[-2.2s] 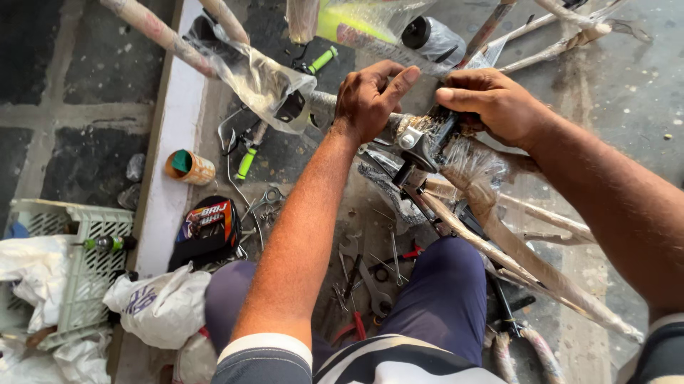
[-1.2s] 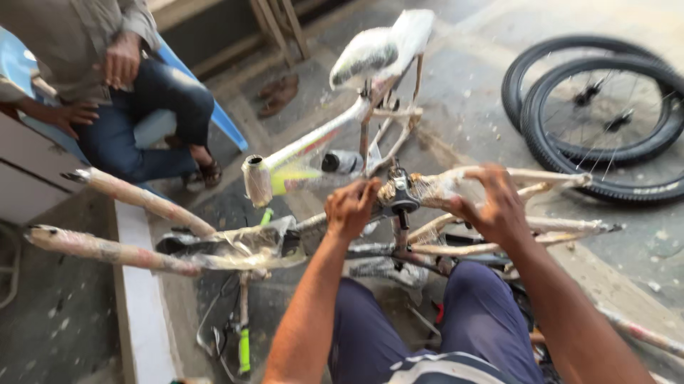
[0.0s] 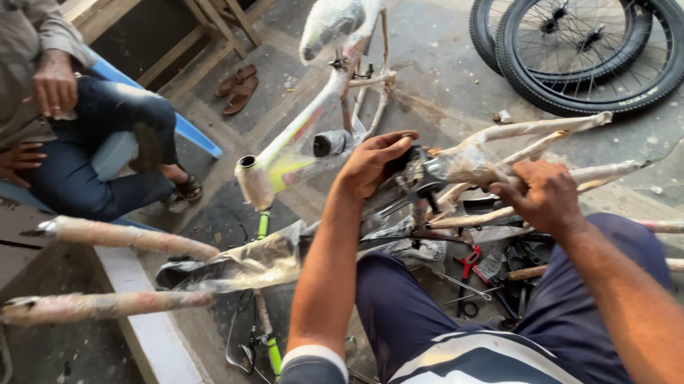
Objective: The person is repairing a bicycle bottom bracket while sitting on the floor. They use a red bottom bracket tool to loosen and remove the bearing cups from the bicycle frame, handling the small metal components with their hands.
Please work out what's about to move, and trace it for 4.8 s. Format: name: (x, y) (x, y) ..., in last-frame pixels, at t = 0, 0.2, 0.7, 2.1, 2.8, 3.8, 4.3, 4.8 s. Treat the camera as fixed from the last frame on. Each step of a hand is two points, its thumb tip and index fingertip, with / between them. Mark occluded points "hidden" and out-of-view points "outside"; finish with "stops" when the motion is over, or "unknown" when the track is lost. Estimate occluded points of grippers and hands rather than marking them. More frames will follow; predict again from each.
left hand: (406, 140)/(418, 136) (408, 134)/(415, 133) (394, 129)/(381, 128) (376, 137)/(371, 149) (376, 139)/(368, 149) (376, 140)/(369, 150) (376, 140)/(369, 150) (374, 139)/(364, 146)
right hand: (492, 188)/(512, 179) (491, 182)/(512, 171) (497, 163)/(504, 137) (403, 134)/(393, 144) (394, 139)/(405, 149) (403, 132)/(385, 135) stops

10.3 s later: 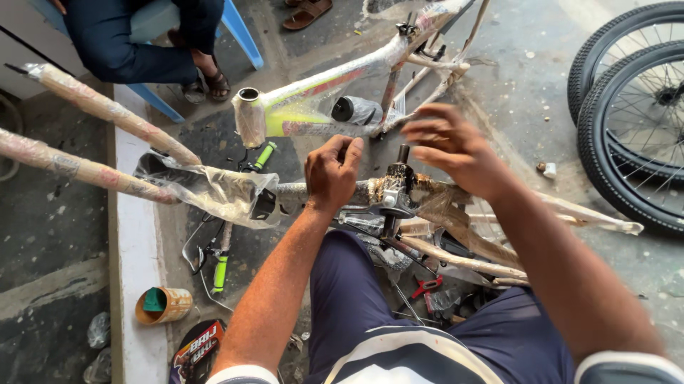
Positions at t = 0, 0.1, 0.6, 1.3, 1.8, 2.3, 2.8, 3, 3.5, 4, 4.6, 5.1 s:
red and black adjustable pliers: (425, 287) (425, 287) (425, 287) (419, 295) hidden hidden hidden (414, 298) (321, 291) (301, 257) (306, 248) (294, 257)
paper-wrapped bicycle frame with fork: (382, 196) (383, 193) (377, 193) (363, 206) (378, 197) (375, 197) (383, 194) (369, 197) stops
left hand: (358, 139)/(356, 146) (360, 137)/(356, 144) (363, 138)/(358, 138) (390, 153)/(390, 141) (399, 132)/(387, 117) (396, 140)/(384, 125) (402, 139)/(391, 124) (354, 152)/(352, 139) (339, 323)/(337, 292) (280, 270)/(291, 243) (265, 270)/(263, 241) (261, 265)/(265, 251)
right hand: (420, 151)/(419, 112) (452, 186)/(452, 113) (366, 256)/(406, 176) (409, 312)/(409, 303) (399, 271)/(408, 260) (395, 268)/(400, 264) (400, 291)/(405, 282) (427, 299)/(415, 290) (341, 314)/(339, 292) (330, 307)/(328, 299) (343, 282)/(340, 273) (326, 305)/(318, 292)

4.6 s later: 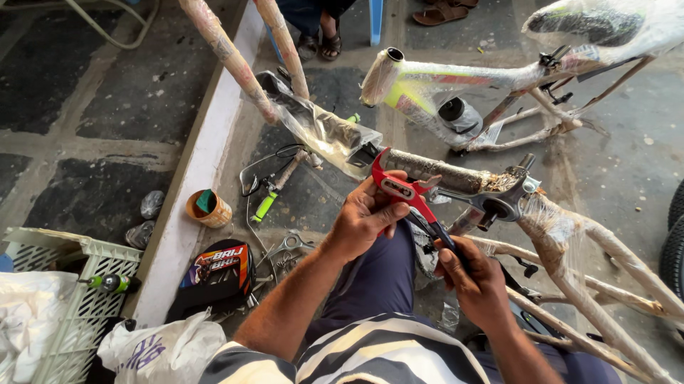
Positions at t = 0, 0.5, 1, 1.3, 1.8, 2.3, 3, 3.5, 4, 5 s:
red and black adjustable pliers: (421, 211) (407, 214) (489, 207) outside outside outside (651, 162) (629, 152) (643, 150) (664, 129)
left hand: (403, 208)/(404, 185) (401, 202)/(406, 193) (440, 171)/(460, 155) outside (603, 158)/(606, 152) (597, 161)/(603, 150) (591, 163)/(591, 149) (581, 157)/(597, 141) (589, 158)/(595, 145) (595, 145)/(601, 129)
right hand: (445, 254)/(437, 246) (417, 268)/(407, 255) (516, 315)/(551, 252) outside outside outside outside outside/(668, 111) outside/(664, 128) outside/(658, 93)

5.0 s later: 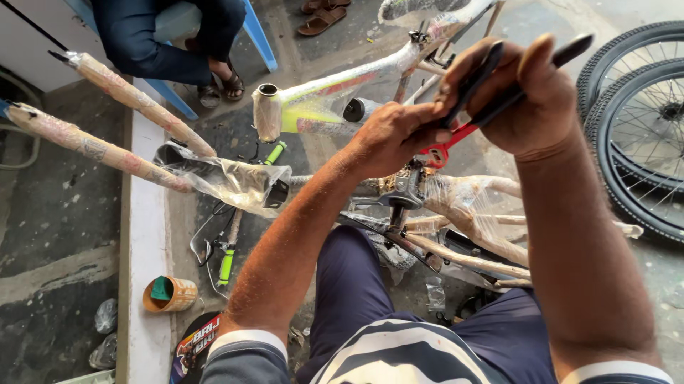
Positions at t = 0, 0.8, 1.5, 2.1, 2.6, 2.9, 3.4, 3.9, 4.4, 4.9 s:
red and black adjustable pliers: (465, 123) (426, 126) (455, 137) (441, 145) (438, 135) (453, 128) (441, 139) (487, 116) (507, 291) (441, 305)
paper-wrapped bicycle frame with fork: (398, 194) (398, 194) (398, 194) (398, 194) (398, 194) (398, 194) (398, 194) (398, 194) (391, 190) (374, 213)
left hand: (446, 135)/(447, 118) (415, 131)/(420, 120) (588, 82)/(574, 46) (574, 58)/(515, 72) (529, 46)/(528, 50) (606, 62)/(555, 81) (573, 79)/(532, 67) (428, 65)/(435, 68) (413, 140)/(412, 154) (370, 166)/(364, 167)
right hand: (544, 42)/(459, 85) (409, 33)/(397, 83) (481, 72)/(453, 92) (416, 113)/(418, 117) (456, 86)/(423, 108) (464, 123)/(449, 117) (422, 116)/(419, 107) (550, 55)/(517, 54) (504, 294)/(481, 284) (405, 305)/(406, 302)

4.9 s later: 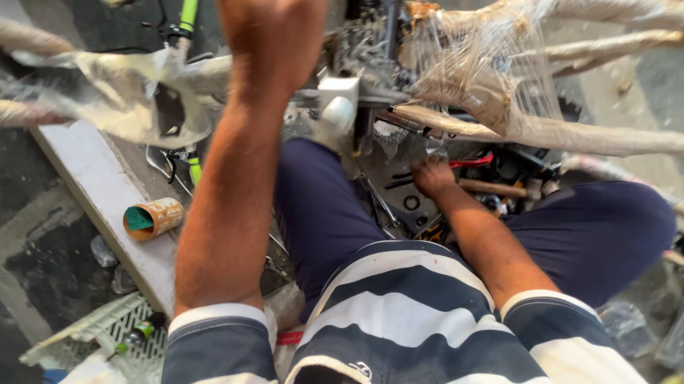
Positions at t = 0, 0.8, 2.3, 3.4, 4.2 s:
paper-wrapped bicycle frame with fork: (347, 91) (349, 76) (380, 47) (390, 35) (379, 70)
black metal lock ring: (411, 203) hidden outside outside hidden
left hand: (323, 2)/(314, 6) outside outside outside outside
right hand: (416, 174)/(416, 171) (413, 205)/(414, 195) outside unknown

